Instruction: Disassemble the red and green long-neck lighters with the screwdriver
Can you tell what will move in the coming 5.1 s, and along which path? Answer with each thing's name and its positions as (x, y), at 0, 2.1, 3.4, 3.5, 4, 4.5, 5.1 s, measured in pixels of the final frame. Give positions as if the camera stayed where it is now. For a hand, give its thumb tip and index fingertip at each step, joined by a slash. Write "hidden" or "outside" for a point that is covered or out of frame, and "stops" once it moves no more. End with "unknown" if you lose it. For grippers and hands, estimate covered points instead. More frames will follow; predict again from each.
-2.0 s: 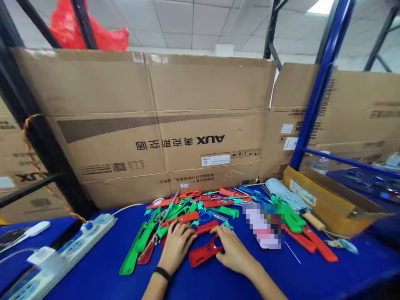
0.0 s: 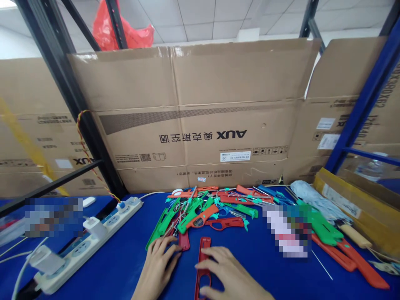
red lighter casing half: (203, 267) (240, 268) (246, 265) (247, 265) (247, 261) stops
red lighter casing half: (184, 241) hidden (210, 255) stops
metal lighter neck with teal collar and wires: (189, 202) (189, 202) (187, 190) (189, 189) (220, 206) (252, 199) (287, 197)
right hand: (204, 291)/(197, 265) (251, 272)/(230, 263) (244, 254)/(234, 256) (242, 250)/(232, 252) (197, 209)/(196, 204) (232, 194)/(225, 201) (271, 190)/(258, 194)

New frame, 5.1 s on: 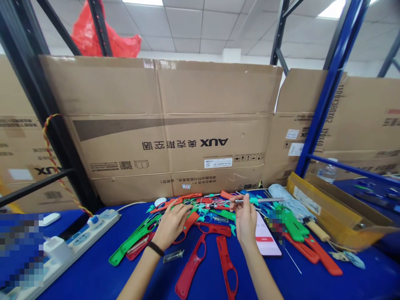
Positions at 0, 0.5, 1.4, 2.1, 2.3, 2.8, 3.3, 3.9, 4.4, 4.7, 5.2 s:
red lighter casing half: (226, 265) (226, 265) (226, 265) (231, 279) (240, 283) (217, 267) (217, 267) (226, 269) (230, 276) (226, 270) (223, 278)
red lighter casing half: (191, 266) (191, 266) (191, 266) (191, 266) (191, 266) (192, 268) (176, 248) (168, 246) stops
metal lighter neck with teal collar and wires: (255, 201) (248, 200) (253, 207) (260, 238) (256, 240) (250, 244) (243, 243) (246, 245) (239, 241) (238, 241) (235, 225)
left hand: (188, 213)/(195, 208) (208, 210)/(210, 209) (206, 246)/(201, 224) outside/(229, 288) (215, 287)/(231, 282) (198, 247)/(204, 250) (174, 272)/(186, 258) (216, 287)/(219, 270) (218, 290)/(219, 297) (214, 289)/(215, 297) (208, 295)/outside
right hand: (247, 195)/(237, 199) (239, 198)/(231, 206) (252, 203)/(238, 204) (259, 229)/(243, 232) (252, 230)/(238, 235) (245, 236)/(236, 235) (241, 236)/(234, 235) (246, 241)/(239, 234) (238, 242)/(236, 232) (236, 241)/(239, 231) (235, 222)/(239, 214)

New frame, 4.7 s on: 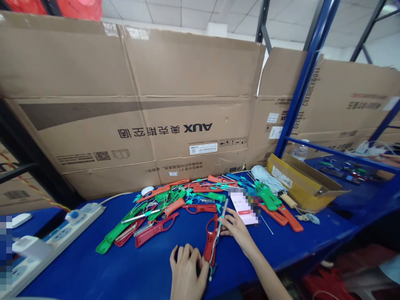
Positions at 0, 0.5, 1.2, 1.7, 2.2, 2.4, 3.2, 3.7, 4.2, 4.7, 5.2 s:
red lighter casing half: (211, 242) (208, 248) (206, 254) (203, 253) (197, 254) (196, 254) (194, 256) (193, 257) (193, 256) stops
metal lighter neck with teal collar and wires: (222, 217) (219, 204) (216, 206) (218, 209) (218, 205) (218, 206) (232, 225) (230, 222) (228, 220) (223, 220) (219, 212)
left hand: (201, 258)/(202, 264) (195, 263)/(195, 274) (200, 269)/(201, 269) (198, 268)/(203, 256) (194, 266)/(194, 262) (196, 269)/(189, 258) (192, 267)/(191, 254) (192, 268)/(190, 249) (191, 267)/(194, 247) stops
right hand: (220, 217)/(223, 208) (218, 201)/(223, 194) (213, 205)/(219, 198) (216, 207)/(218, 201) (212, 204)/(216, 200) (209, 206)/(218, 202) (224, 218)/(233, 221) (219, 216)/(230, 219) (218, 216)/(228, 216) (212, 222)/(217, 218) (210, 219)/(213, 205)

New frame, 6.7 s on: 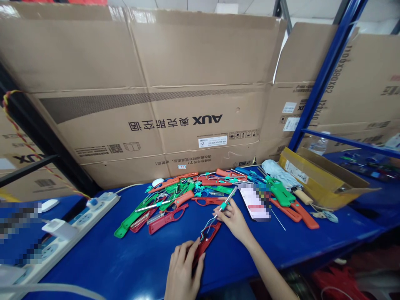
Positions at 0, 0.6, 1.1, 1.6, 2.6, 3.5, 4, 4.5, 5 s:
red lighter casing half: (204, 242) (203, 243) (202, 243) (201, 244) (200, 243) (197, 246) stops
metal lighter neck with teal collar and wires: (225, 204) (228, 208) (226, 207) (223, 209) (219, 210) (222, 210) (222, 213) (219, 216) (219, 217)
left hand: (201, 255)/(201, 239) (201, 255)/(201, 237) (202, 255)/(204, 239) (200, 252)/(203, 236) (199, 252)/(201, 235) (199, 252)/(202, 236) (200, 252)/(202, 244) (200, 249)/(203, 247) (199, 248)/(201, 248)
right hand: (216, 210)/(220, 201) (218, 211)/(223, 202) (217, 211)/(219, 203) (216, 214)/(217, 205) (211, 224)/(212, 202) (211, 225)/(213, 208) (212, 231)/(214, 212) (211, 231)/(209, 212) (210, 231)/(209, 211)

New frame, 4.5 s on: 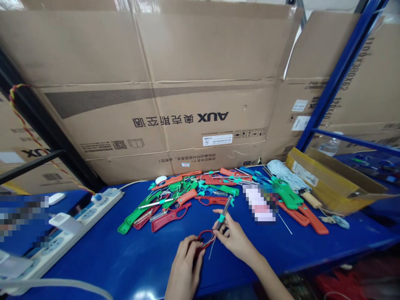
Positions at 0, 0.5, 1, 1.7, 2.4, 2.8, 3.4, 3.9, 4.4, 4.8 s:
left hand: (203, 250)/(206, 247) (202, 248)/(204, 248) (203, 245)/(206, 246) (198, 258)/(207, 250) (197, 253)/(206, 247) stops
right hand: (214, 231)/(212, 211) (214, 232)/(212, 211) (213, 231)/(214, 214) (214, 229)/(218, 212) (217, 233)/(214, 233) (210, 245)/(205, 244) (206, 245)/(205, 242) (206, 247)/(204, 244) (207, 243)/(203, 244) (208, 243)/(206, 245)

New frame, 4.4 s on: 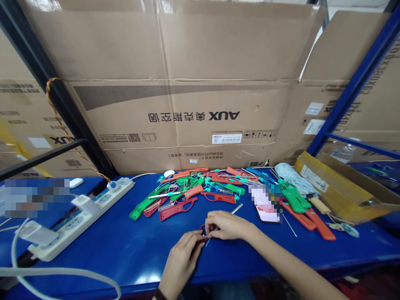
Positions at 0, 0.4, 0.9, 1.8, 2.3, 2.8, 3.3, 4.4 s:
metal lighter neck with teal collar and wires: (232, 212) (229, 213) (230, 212) (233, 213) (233, 213) (233, 214) (236, 216) (240, 223)

